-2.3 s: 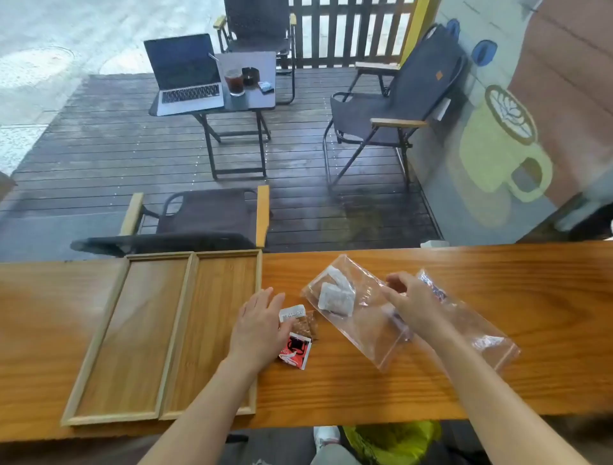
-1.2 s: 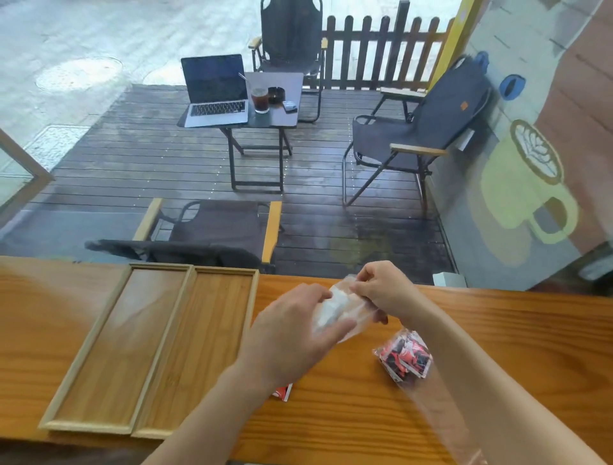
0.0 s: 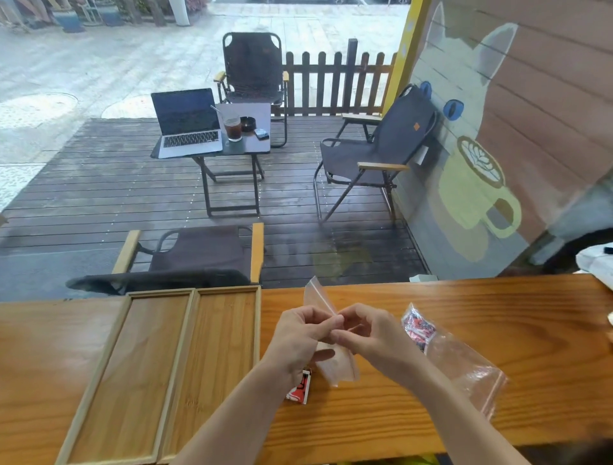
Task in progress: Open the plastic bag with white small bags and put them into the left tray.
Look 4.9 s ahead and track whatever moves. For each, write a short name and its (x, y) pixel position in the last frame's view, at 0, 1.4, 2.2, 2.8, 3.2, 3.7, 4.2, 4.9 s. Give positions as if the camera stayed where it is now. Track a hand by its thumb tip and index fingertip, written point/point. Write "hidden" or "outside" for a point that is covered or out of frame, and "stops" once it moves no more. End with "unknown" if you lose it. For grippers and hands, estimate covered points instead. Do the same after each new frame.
clear zip bag (of white sachets): (329, 336) (321, 334) (324, 349) (345, 333) (346, 319) (337, 341) (234, 342) (84, 385)
bunch of white and brown sachets: hidden hidden (323, 372) (330, 367) (334, 364) (339, 360) (240, 357) (81, 407)
left hand: (342, 316)/(344, 323) (322, 353)/(323, 341) (327, 332)/(317, 337) (383, 374)/(353, 327) (343, 379)/(348, 357) (310, 338)/(308, 343) (185, 342)/(193, 341) (35, 368)/(41, 375)
right hand: (327, 333)/(328, 323) (310, 354)/(312, 361) (327, 335)/(346, 355) (357, 318)/(374, 340) (359, 344)/(345, 319) (358, 311)/(360, 306) (267, 317)/(267, 313) (123, 333)/(127, 332)

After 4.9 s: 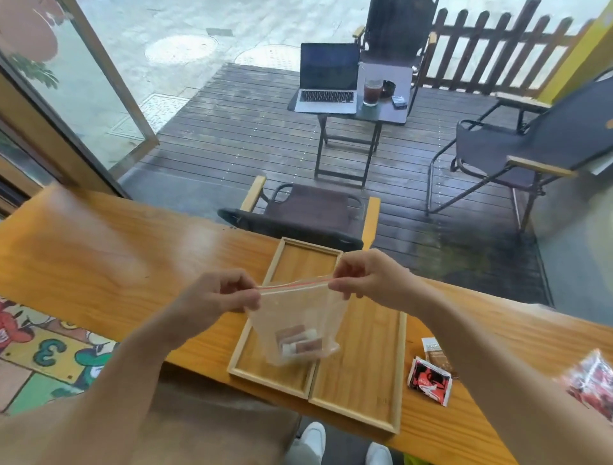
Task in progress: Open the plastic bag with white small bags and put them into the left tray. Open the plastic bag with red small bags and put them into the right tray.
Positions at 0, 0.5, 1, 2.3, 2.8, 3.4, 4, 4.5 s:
clear zip bag (of white sachets): (297, 321) (291, 293) (291, 305) (289, 319) (289, 302) (351, 314) (536, 382) (551, 410)
clear zip bag (of red sachets): (589, 388) (589, 388) (589, 388) (589, 388) (589, 388) (589, 388) (589, 388) outside
bunch of white and brown sachets: (299, 341) (298, 332) (299, 332) (300, 301) (300, 304) (298, 309) stops
bunch of red sachets: (592, 385) (592, 385) (592, 385) (592, 385) (592, 385) (592, 385) (592, 385) (606, 393)
left hand: (270, 294)/(267, 300) (278, 312)/(264, 301) (277, 341)/(270, 346) (272, 310)/(280, 316) (269, 305)/(264, 307) (325, 312)/(326, 326) (456, 348)/(445, 326) (446, 375)/(422, 327)
right hand: (326, 285)/(329, 285) (308, 311)/(320, 291) (314, 341)/(313, 346) (313, 302)/(311, 327) (334, 299)/(336, 305) (379, 306)/(376, 320) (573, 407)/(564, 411) (603, 428)/(600, 441)

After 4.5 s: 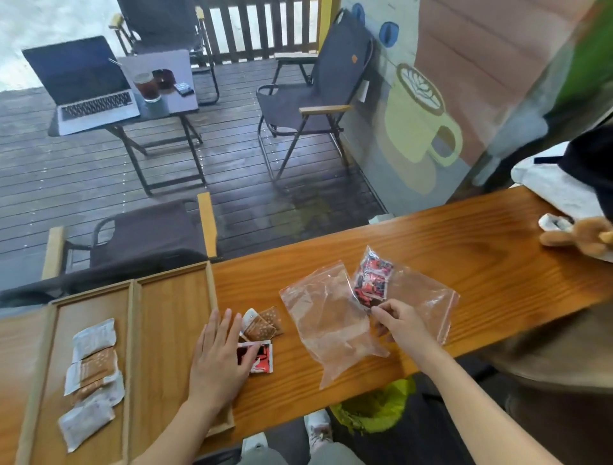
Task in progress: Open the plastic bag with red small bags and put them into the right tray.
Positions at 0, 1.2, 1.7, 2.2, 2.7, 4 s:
clear zip bag (of red sachets): (407, 295) (409, 265) (242, 267) (56, 419) (49, 428) (9, 407)
bunch of red sachets: (373, 279) (381, 270) (279, 260) hidden hidden hidden
left hand: (258, 343)/(236, 309) (260, 340)/(238, 308) (231, 332)/(224, 317) (84, 347)/(104, 349) (105, 373)/(123, 369) (125, 371)/(132, 397)
right hand: (372, 308)/(373, 319) (416, 240)/(420, 246) (295, 219)/(289, 228) (101, 360)/(120, 358) (89, 383)/(103, 371) (128, 392)/(131, 400)

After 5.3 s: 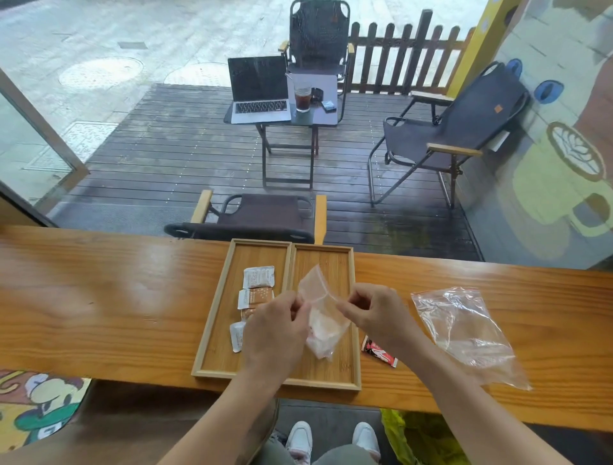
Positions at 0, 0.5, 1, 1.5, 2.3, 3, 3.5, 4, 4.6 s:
clear zip bag (of red sachets): (321, 314) (322, 325) (318, 308) (320, 320) (324, 324) (316, 294) (317, 293) (319, 295) (320, 318)
bunch of red sachets: hidden (307, 335) (324, 327) (318, 339) (328, 365) (322, 326) (323, 324) (322, 301) (320, 306)
left hand: (314, 299)/(310, 311) (313, 295)/(307, 295) (341, 341)/(318, 317) (305, 314)/(302, 313) (291, 287)/(290, 291) (301, 307)/(287, 288) (296, 339)/(298, 322) (296, 313)/(295, 316) (305, 314)/(305, 334)
right hand: (333, 302)/(347, 316) (327, 300)/(338, 312) (337, 277)/(349, 298) (345, 318)/(349, 312) (345, 278)/(352, 276) (333, 291)/(343, 279) (341, 334)/(345, 330) (349, 318)/(355, 318) (339, 320)/(337, 339)

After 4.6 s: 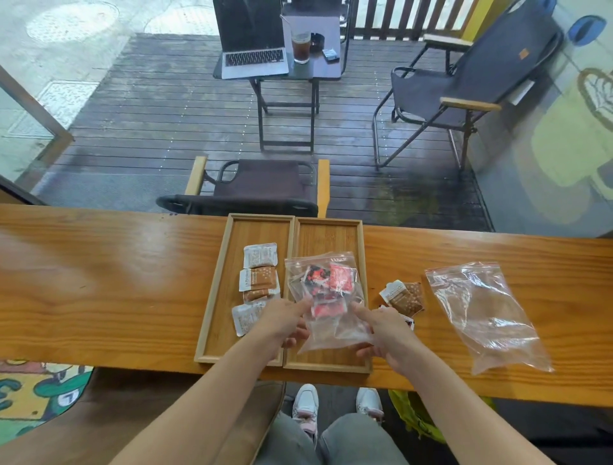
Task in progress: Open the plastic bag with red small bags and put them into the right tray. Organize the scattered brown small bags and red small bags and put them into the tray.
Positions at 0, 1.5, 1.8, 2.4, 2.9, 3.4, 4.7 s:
clear zip bag (of red sachets): (328, 300) (459, 275) (495, 301) (515, 302) (520, 293) stops
brown and white sachet: (402, 297) (402, 297) (402, 297) (402, 297) (402, 297) (392, 294) (397, 279)
red and black sachet: (408, 323) (408, 323) (408, 323) (408, 323) (408, 323) (402, 328) (327, 321)
left hand: (312, 297)/(312, 318) (379, 289)/(365, 272) (384, 314)/(360, 274) (377, 312)/(354, 287) (378, 311)/(356, 284) (400, 326)/(390, 289) (320, 305)/(315, 309)
right hand: (349, 303)/(347, 322) (500, 289)/(493, 293) (534, 322)/(533, 335) (560, 287)/(566, 288) (410, 286)/(412, 278) (396, 294)/(402, 283) (398, 292)/(401, 282)

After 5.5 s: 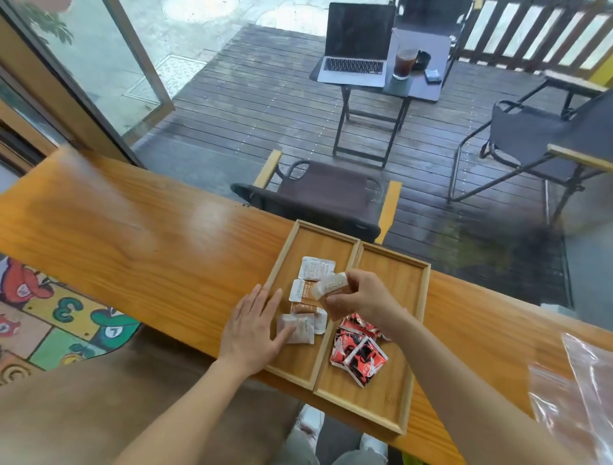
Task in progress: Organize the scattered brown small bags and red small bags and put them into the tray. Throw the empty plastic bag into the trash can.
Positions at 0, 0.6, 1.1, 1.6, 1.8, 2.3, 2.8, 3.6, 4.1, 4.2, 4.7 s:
clear zip bag (of white sachets): (560, 412) (560, 412) (560, 412) (560, 412) outside (568, 463) outside outside outside outside outside
clear zip bag (of red sachets): (592, 383) (592, 383) (592, 383) (591, 403) (579, 399) (571, 408) (549, 442) outside outside outside outside
brown and white sachet: (330, 286) (313, 302) (310, 296) (310, 296) (310, 296) (310, 296) (310, 296) (310, 296) (310, 296) (310, 296) hidden
left hand: (295, 321)/(280, 283) (292, 327)/(279, 293) (373, 322)/(360, 297) (540, 392)/(520, 352) (570, 412)/(539, 367) (518, 393)/(530, 402) (560, 419)/(538, 409) (547, 447)/(522, 405) outside/(511, 419) outside/(512, 419) outside/(507, 418)
right hand: (326, 298)/(329, 285) (313, 297)/(326, 279) (429, 316)/(437, 302) outside outside outside outside outside outside outside outside

